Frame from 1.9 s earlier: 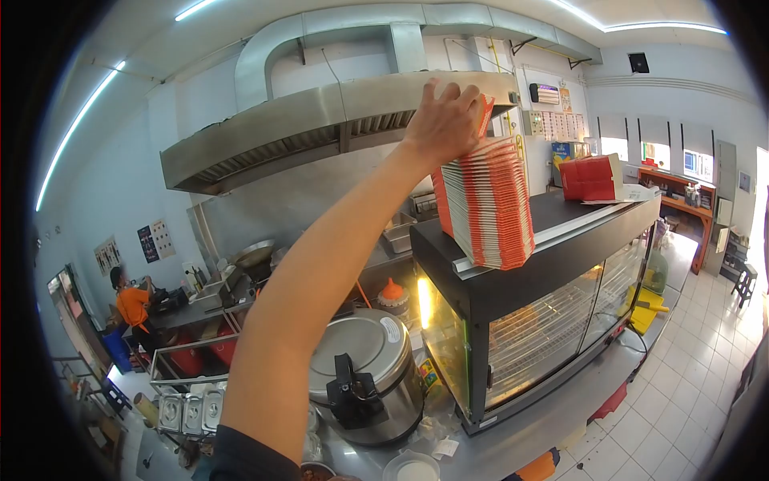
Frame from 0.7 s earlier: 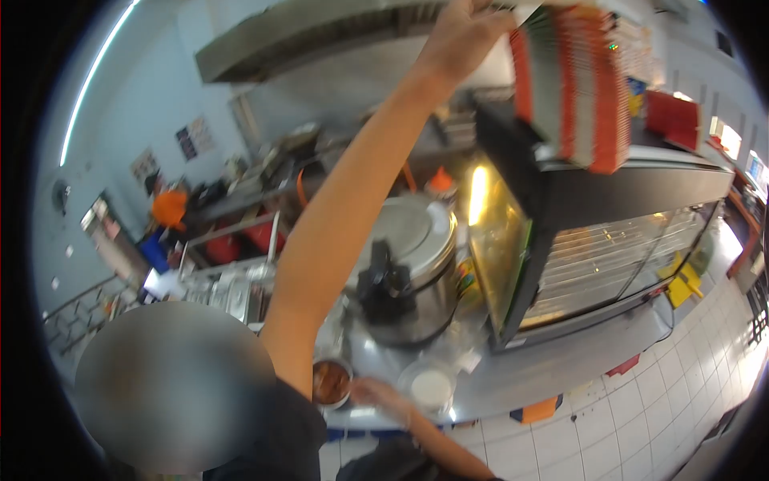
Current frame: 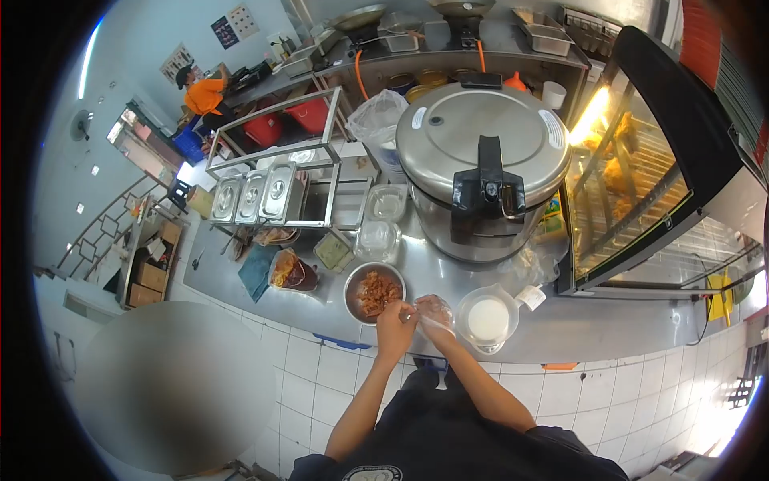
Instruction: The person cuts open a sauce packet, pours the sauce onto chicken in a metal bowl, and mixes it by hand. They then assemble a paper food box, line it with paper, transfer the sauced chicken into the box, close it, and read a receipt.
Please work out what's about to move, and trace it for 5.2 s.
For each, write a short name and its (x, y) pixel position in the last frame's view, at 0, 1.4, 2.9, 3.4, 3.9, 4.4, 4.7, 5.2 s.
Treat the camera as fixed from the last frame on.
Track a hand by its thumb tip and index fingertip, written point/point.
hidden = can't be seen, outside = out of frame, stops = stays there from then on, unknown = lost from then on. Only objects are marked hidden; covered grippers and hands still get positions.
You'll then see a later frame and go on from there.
left hand: (415, 314)/(409, 312) (456, 303)/(452, 305) unknown
right hand: (415, 310)/(420, 302) (465, 343)/(470, 324) unknown

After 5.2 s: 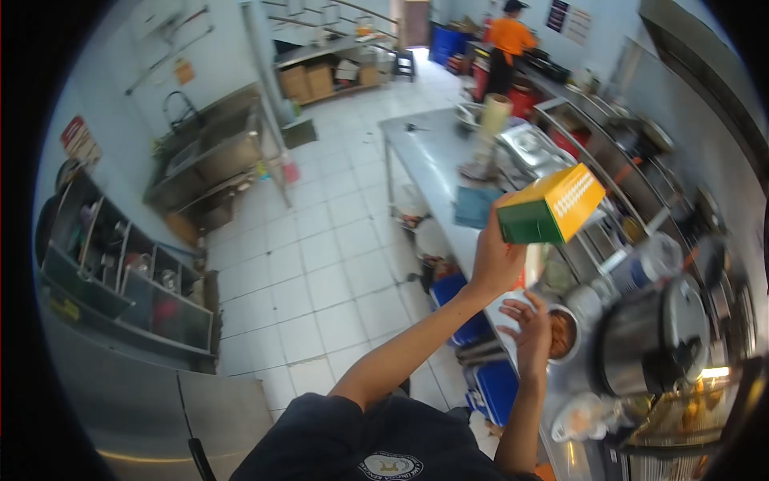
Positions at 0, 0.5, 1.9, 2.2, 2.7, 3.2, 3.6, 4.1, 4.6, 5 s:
printed paper food box: (547, 216) (333, 199) (317, 126) (346, 115) (384, 106) (408, 87) (411, 84) (409, 133) (441, 148) (441, 148)
white lining paper: hidden hidden (461, 162) (461, 162) (470, 161) (417, 93) (394, 71) (369, 137) (400, 153) (411, 170)
left hand: (528, 228)/(515, 193) (326, 198)/(320, 191) (319, 122)/(316, 126) (345, 111)/(343, 116) (384, 105)/(380, 109) (409, 87)/(411, 92) (407, 75)/(408, 83) (404, 122)/(405, 129) (406, 151)/(414, 154) (408, 171)/(422, 176)
right hand: (535, 307)/(527, 290) (400, 244)/(399, 247) (377, 130)/(386, 133) (395, 120)/(399, 128) (461, 163)/(461, 168) (424, 97)/(425, 100) (401, 74)/(403, 76) (353, 154)/(352, 157) (397, 184)/(397, 188) (400, 207)/(396, 204)

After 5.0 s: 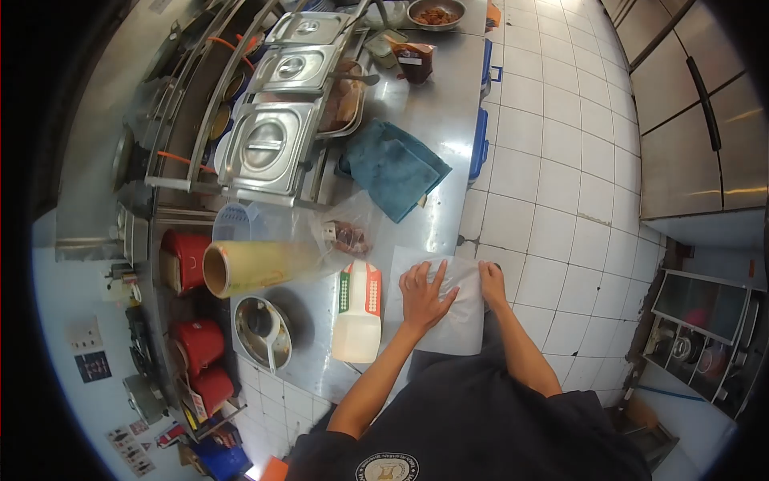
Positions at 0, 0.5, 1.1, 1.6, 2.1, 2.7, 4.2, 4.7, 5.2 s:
printed paper food box: (358, 311) (358, 311) (358, 311) (358, 311) (358, 311) (358, 311) (348, 322) (342, 317) (343, 313)
white lining paper: (437, 301) (431, 299) (440, 338) (447, 362) (479, 304) (379, 291) (347, 354) (339, 345) (354, 338)
left hand: (456, 289)/(444, 264) (467, 290)/(450, 259) (469, 292)/(449, 254) (460, 286)/(447, 253) (464, 318)/(442, 283) (372, 311)/(365, 291) (336, 359)/(334, 361) (339, 358)/(335, 355) (344, 348)/(345, 347)
right hand: (480, 262)/(479, 274) (458, 258)/(456, 271) (435, 297)/(427, 301) (461, 335)/(463, 340) (483, 275)/(482, 280) (427, 297)/(429, 283) (341, 332)/(336, 327) (352, 349)/(343, 343) (370, 364)/(372, 357)

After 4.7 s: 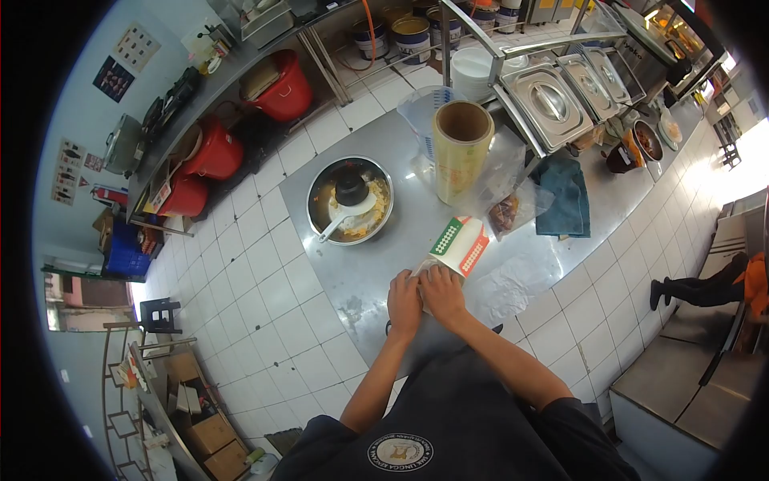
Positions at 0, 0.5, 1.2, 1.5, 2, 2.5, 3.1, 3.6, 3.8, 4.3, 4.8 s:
printed paper food box: (449, 256) (447, 254) (467, 269) (574, 258) (648, 192) (643, 141) stops
round metal bowl: (646, 141) (646, 141) (646, 141) (646, 141) (658, 140) (686, 133) (674, 132) stops
sauced chicken pieces: (644, 142) (644, 142) (644, 142) (644, 142) (653, 144) (679, 137) (659, 142) (655, 146) (652, 147) (645, 152) (645, 152)
white lining paper: (429, 274) (438, 280) (478, 300) (586, 283) (658, 205) (655, 153) hidden hidden hidden hidden hidden
left hand: (416, 284)/(417, 279) (417, 280)/(418, 280) (463, 311)/(463, 304) (584, 290)/(580, 281) (655, 208)/(649, 201) (653, 160)/(648, 151) (656, 153)/(647, 140) (656, 150)/(643, 141) (655, 154)/(642, 147) (651, 154)/(640, 150) (648, 156)/(639, 152)
right hand: (429, 286)/(427, 276) (431, 311)/(434, 307) (590, 270)/(586, 263) (659, 189)/(654, 193) (668, 152)/(664, 154) (696, 147)/(694, 146) (679, 146)/(682, 147) stops

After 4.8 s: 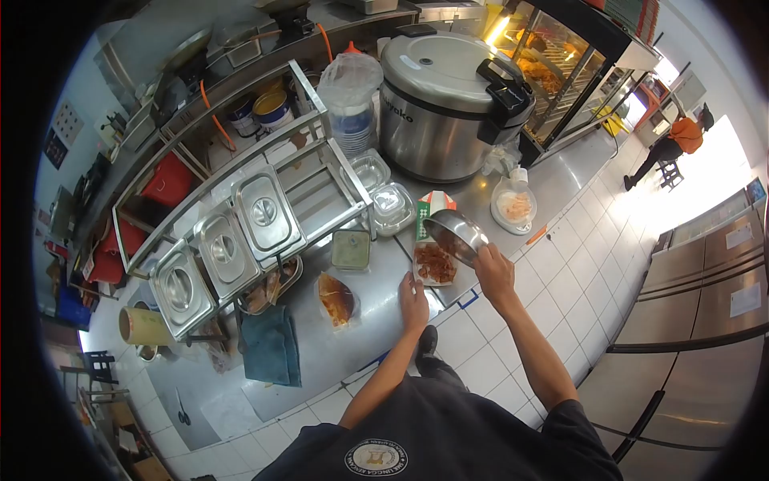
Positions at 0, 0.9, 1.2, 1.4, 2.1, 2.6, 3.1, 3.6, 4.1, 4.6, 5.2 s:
printed paper food box: (435, 240) (435, 240) (435, 240) (435, 240) (435, 240) (435, 240) (435, 240) (441, 237) (448, 271) (452, 303) (445, 296)
round metal bowl: (457, 236) (442, 248) (448, 240) (452, 241) (500, 263) (230, 397) (201, 385) stops
left hand: (418, 280)/(409, 271) (415, 285)/(412, 277) (416, 292)/(409, 284) (422, 302)/(413, 292) (387, 370)/(384, 359) (245, 444)/(249, 440) (284, 424)/(286, 420) (438, 239)/(423, 234) (433, 274)/(437, 259) (449, 305)/(442, 299) (439, 294)/(435, 300)
right hand: (476, 256)/(481, 256) (466, 264)/(472, 265) (473, 255)/(479, 256) (476, 252)/(483, 254) (522, 282)/(520, 278) (241, 392)/(242, 389) (278, 409)/(288, 407) (447, 224)/(461, 221) (480, 258)/(474, 247) (477, 293)/(474, 279) (472, 274)/(471, 291)

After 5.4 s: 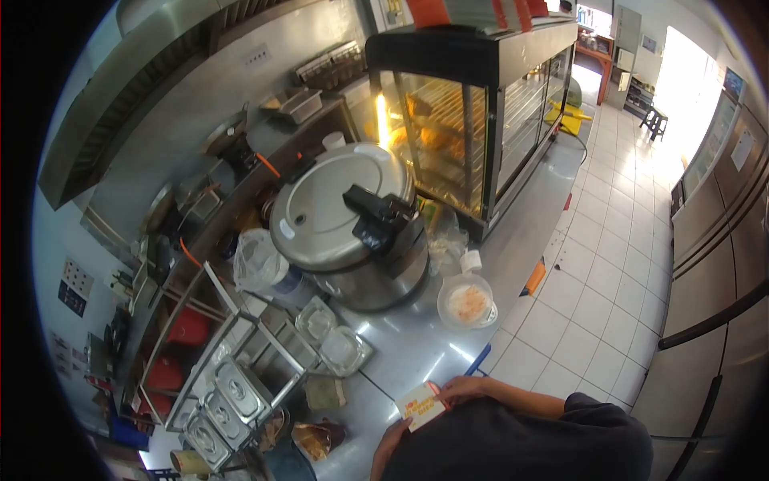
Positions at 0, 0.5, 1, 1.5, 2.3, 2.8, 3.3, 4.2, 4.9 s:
printed paper food box: (422, 405) (411, 384) (413, 384) (412, 386) (622, 293) (621, 245) (638, 203) (605, 108) (579, 91)
white paper receipt: (471, 261) (471, 261) (471, 261) (471, 261) (472, 260) (557, 217) (626, 135) (600, 109) (598, 109)
left hand: (409, 417)/(415, 420) (393, 395)/(400, 393) (391, 396)/(400, 393) (399, 396)/(394, 399) (490, 260)/(475, 265) (563, 212)/(555, 204) (628, 128)/(636, 133) (601, 105)/(599, 106) (600, 105)/(598, 107)
right hand: (434, 396)/(442, 403) (424, 372)/(423, 378) (425, 372)/(419, 377) (421, 381)/(431, 373) (634, 290)/(633, 289) (632, 242)/(631, 243) (646, 200)/(645, 204) (609, 106)/(610, 109) (561, 65)/(556, 63)

